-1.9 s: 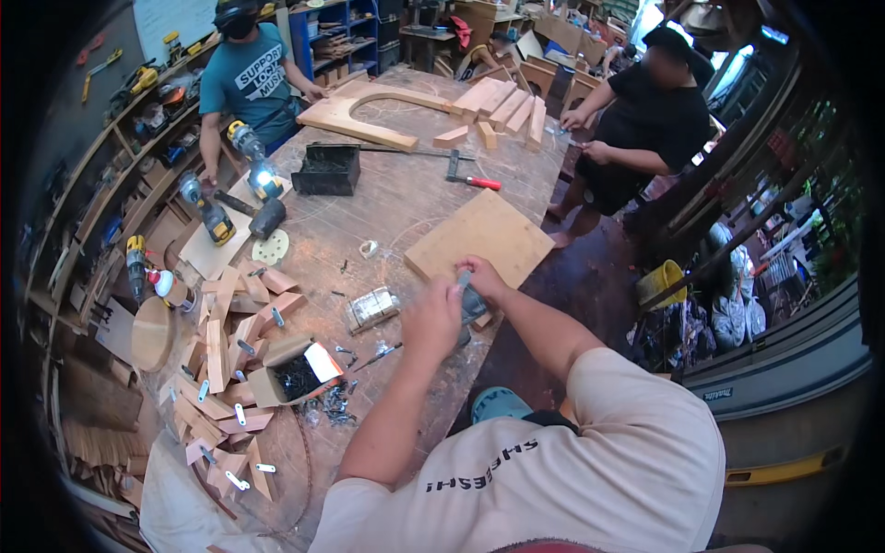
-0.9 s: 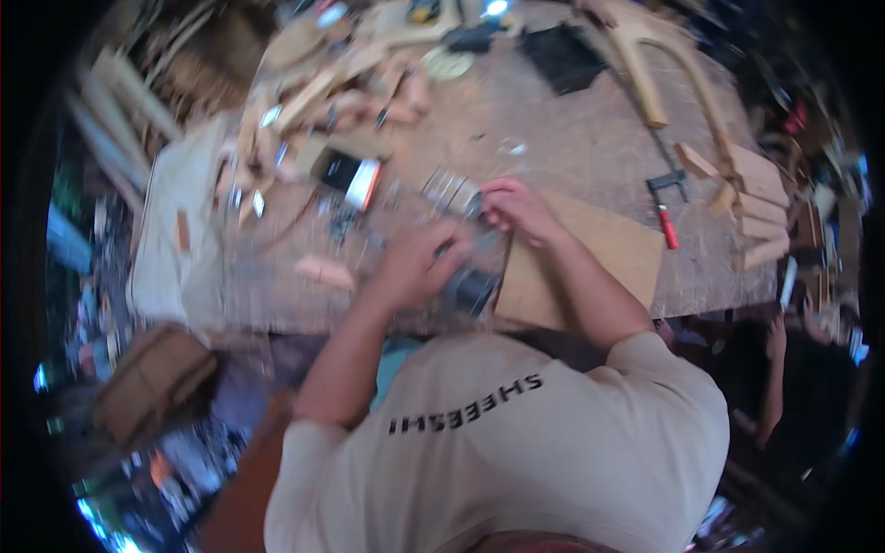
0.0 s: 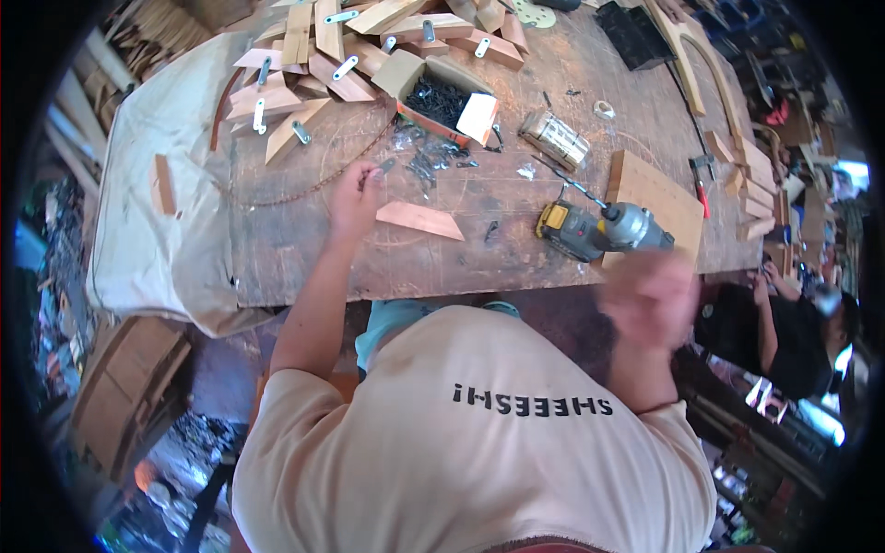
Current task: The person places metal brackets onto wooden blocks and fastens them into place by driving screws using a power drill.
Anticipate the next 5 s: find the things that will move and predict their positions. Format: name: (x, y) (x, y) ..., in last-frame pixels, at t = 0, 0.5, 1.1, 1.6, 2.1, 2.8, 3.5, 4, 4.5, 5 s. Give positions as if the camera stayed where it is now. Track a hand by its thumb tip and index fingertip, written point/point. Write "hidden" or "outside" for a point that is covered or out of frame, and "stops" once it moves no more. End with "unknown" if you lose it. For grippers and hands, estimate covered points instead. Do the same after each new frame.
small flat metal bracket: (383, 167) (390, 184) (393, 191) (393, 186) (396, 182) hidden hidden (432, 241) (428, 244) (445, 225)
left hand: (376, 171)/(377, 169) (391, 179)/(393, 177) (394, 186)/(393, 183) (394, 180)/(393, 178) (395, 181)/(395, 175) (395, 176)/(394, 176) (372, 188)/(388, 186) (427, 239)/(434, 245) (428, 252)/(442, 243) (443, 232)/(453, 233)
right hand: (657, 289)/(644, 286) (475, 105)/(473, 101) (475, 123)/(473, 123) (474, 124)/(477, 122) (466, 113)/(466, 103) (557, 122)/(557, 105) (435, 176)/(431, 165) (447, 227)/(445, 236) (446, 237)/(441, 228) (456, 223)/(460, 219)

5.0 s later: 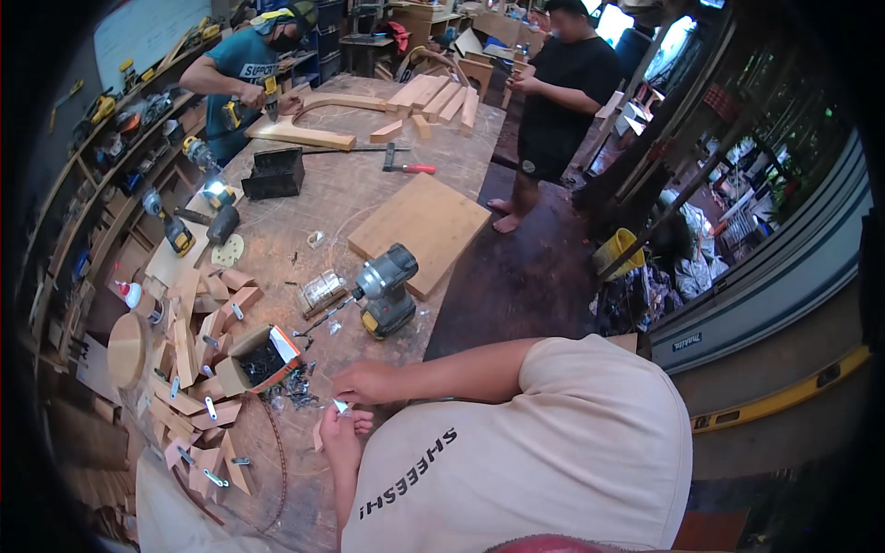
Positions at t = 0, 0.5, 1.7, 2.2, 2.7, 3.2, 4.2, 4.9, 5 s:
small flat metal bracket: (342, 406) (345, 409) (398, 378) (369, 394) (359, 407) (336, 409) (337, 433) (347, 426) (348, 426)
small black screw: hidden hidden hidden (365, 383) (354, 401) hidden hidden hidden hidden
left hand: (347, 410)/(351, 403) (351, 410)/(357, 404) (407, 384)/(402, 369) (373, 401)/(377, 390) (362, 417)/(364, 399) (338, 406)/(349, 406) (337, 438)/(340, 429) (343, 427)/(350, 426) (344, 428)/(351, 426)
right hand: (342, 398)/(342, 394) (348, 400)/(347, 396) (393, 365)/(390, 358) (380, 384)/(376, 377) (374, 421)/(372, 414) (363, 431)/(361, 426) (322, 357)/(321, 352) (359, 421)/(346, 403) (358, 421)/(346, 403)

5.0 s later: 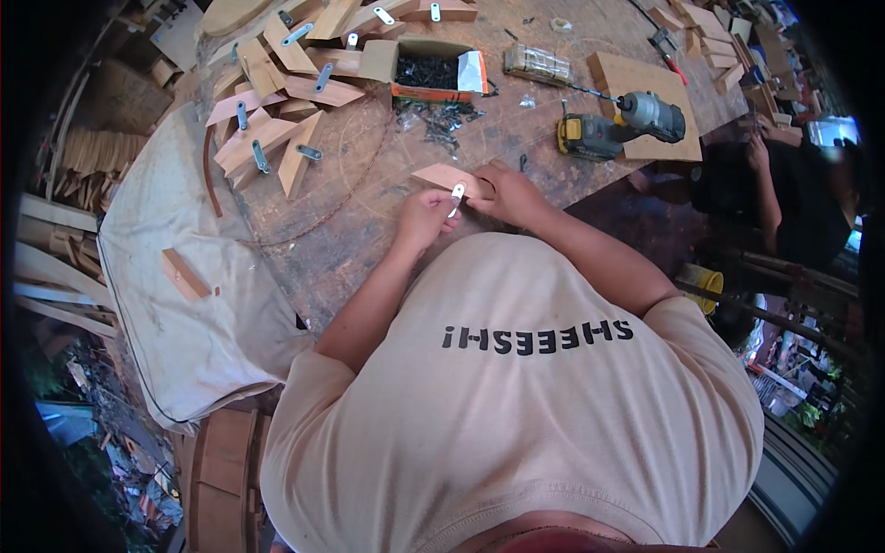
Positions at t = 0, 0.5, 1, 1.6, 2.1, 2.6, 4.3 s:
grey and yellow cordless drill: (629, 124) (629, 124) (629, 124) (629, 124) (629, 124) (629, 124) (585, 168)
trapezoid wooden block: (452, 180) (453, 180) (450, 178) (458, 183) (436, 190) (424, 194) (477, 196)
small flat metal bracket: (456, 198) (457, 196) (458, 194) (442, 192) (429, 191) hidden (459, 192)
left hand: (452, 196)/(458, 199) (455, 192)/(458, 196) (459, 182)/(445, 191) (448, 177)/(444, 174) (432, 186)/(419, 192) (421, 192)/(403, 201) (469, 152)/(472, 142)
right hand: (475, 201)/(477, 176) (475, 202)/(475, 177) (475, 201)/(477, 179) (471, 212)/(471, 184) (535, 189)/(530, 177) (572, 194)/(569, 192) (578, 182)/(564, 148)

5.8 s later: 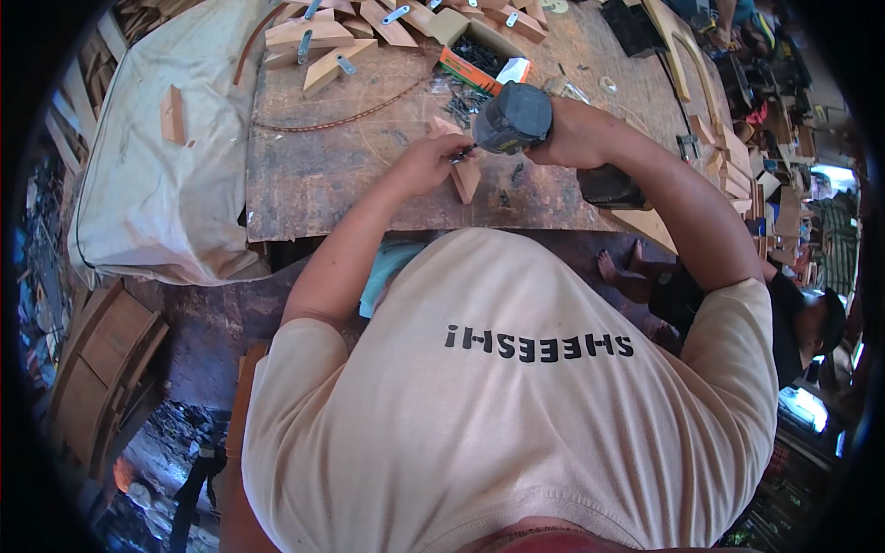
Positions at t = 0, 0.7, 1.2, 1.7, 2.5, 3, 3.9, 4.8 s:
grey and yellow cordless drill: (517, 120) (514, 120) (512, 124) (527, 136) (481, 140) (481, 139) (537, 133) (525, 140)
trapezoid wooden block: (460, 160) (461, 161) (461, 163) (438, 142) (438, 142) (438, 142) (438, 142) (464, 164)
left hand: (445, 156)/(470, 141) (447, 156)/(468, 142) (445, 156)/(467, 144) (545, 134)/(544, 99) (539, 121)/(541, 108) (533, 120)/(533, 110) (515, 114)/(512, 99) (454, 165)/(457, 180)
right hand: (538, 149)/(525, 122) (535, 147)/(529, 127) (533, 150)/(522, 130) (536, 165)/(519, 142) (566, 173)/(544, 149) (557, 166)/(539, 146) (550, 164)/(531, 142) (552, 165)/(533, 141)

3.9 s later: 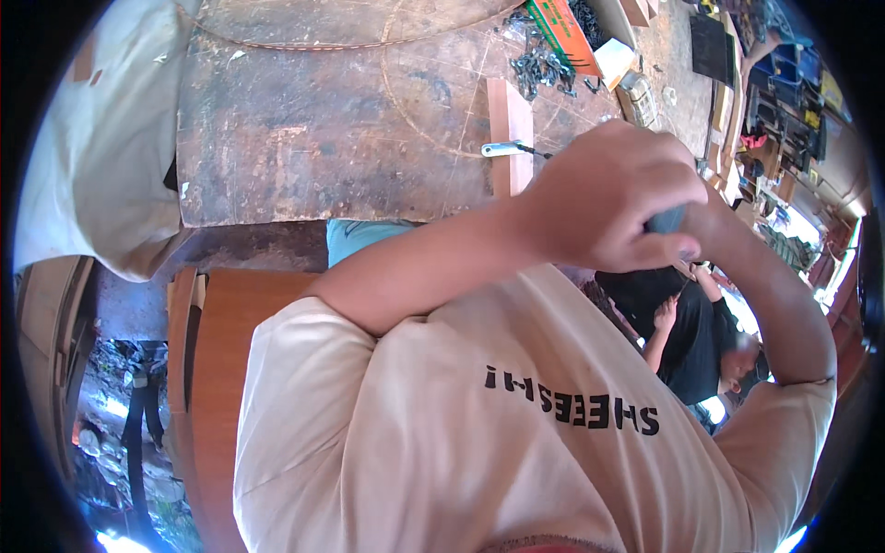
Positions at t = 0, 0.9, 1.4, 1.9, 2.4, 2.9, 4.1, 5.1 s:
grey and yellow cordless drill: (661, 218) (616, 176) (617, 178) (618, 182) (606, 172) (606, 171) (640, 197) (637, 216)
trapezoid wooden block: (510, 138) (503, 139) (504, 141) (505, 141) (505, 138) (504, 137) (474, 115) (474, 113)
small flat metal bracket: (501, 148) (501, 146) (506, 148) (507, 148) (506, 146) (507, 143) (488, 121) (489, 125)
small black screw: (521, 147) (521, 147) (521, 147) (521, 147) (521, 147) (521, 147) hidden (507, 133)
left hand: (670, 209)/(676, 185) (497, 144)/(492, 160) (493, 144)/(493, 162) (492, 144)/(492, 162) (495, 139)/(492, 156) (492, 139)/(491, 156) (489, 115)/(461, 119) (473, 103)/(460, 110)
right hand: (639, 231)/(629, 192) (633, 222)/(625, 183) (634, 218)/(626, 185) (639, 216)/(628, 188) (635, 206)/(621, 169) (628, 200)/(620, 175) (619, 202)/(634, 181) (619, 225)/(636, 201)

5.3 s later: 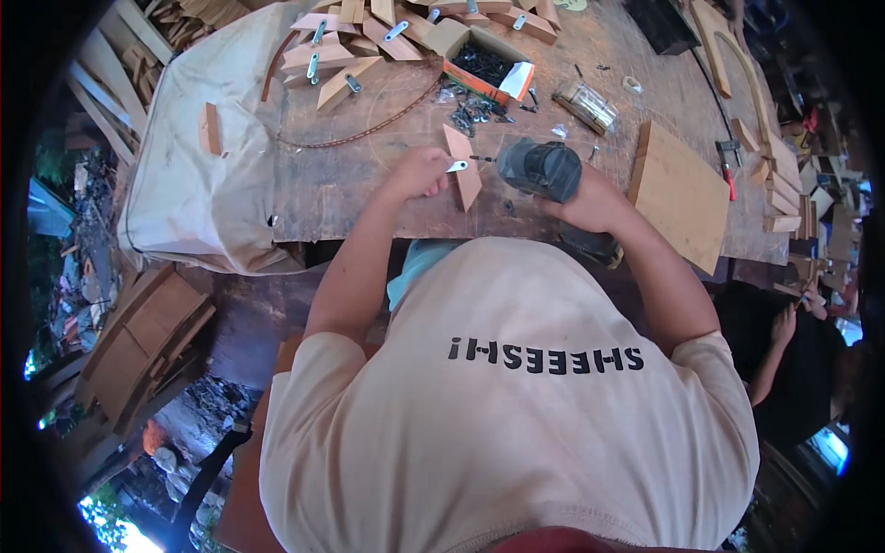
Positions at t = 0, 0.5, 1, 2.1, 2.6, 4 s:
grey and yellow cordless drill: (543, 173) (525, 165) (523, 169) (507, 178) (507, 174) (558, 157)
trapezoid wooden block: (463, 166) (475, 169) stops
small flat metal bracket: (456, 166) (476, 171) (476, 175) (478, 185) (480, 186) (475, 175)
left hand: (451, 159)/(449, 169) (465, 165)/(464, 174) (467, 168)/(468, 175) (472, 180)/(469, 183) (472, 183)/(472, 182) (474, 162)/(467, 178)
right hand: (543, 197)/(541, 170) (520, 190)/(521, 162) (519, 192)/(522, 167) (516, 177)/(523, 156) (512, 178)/(521, 156) (549, 182)/(550, 153)

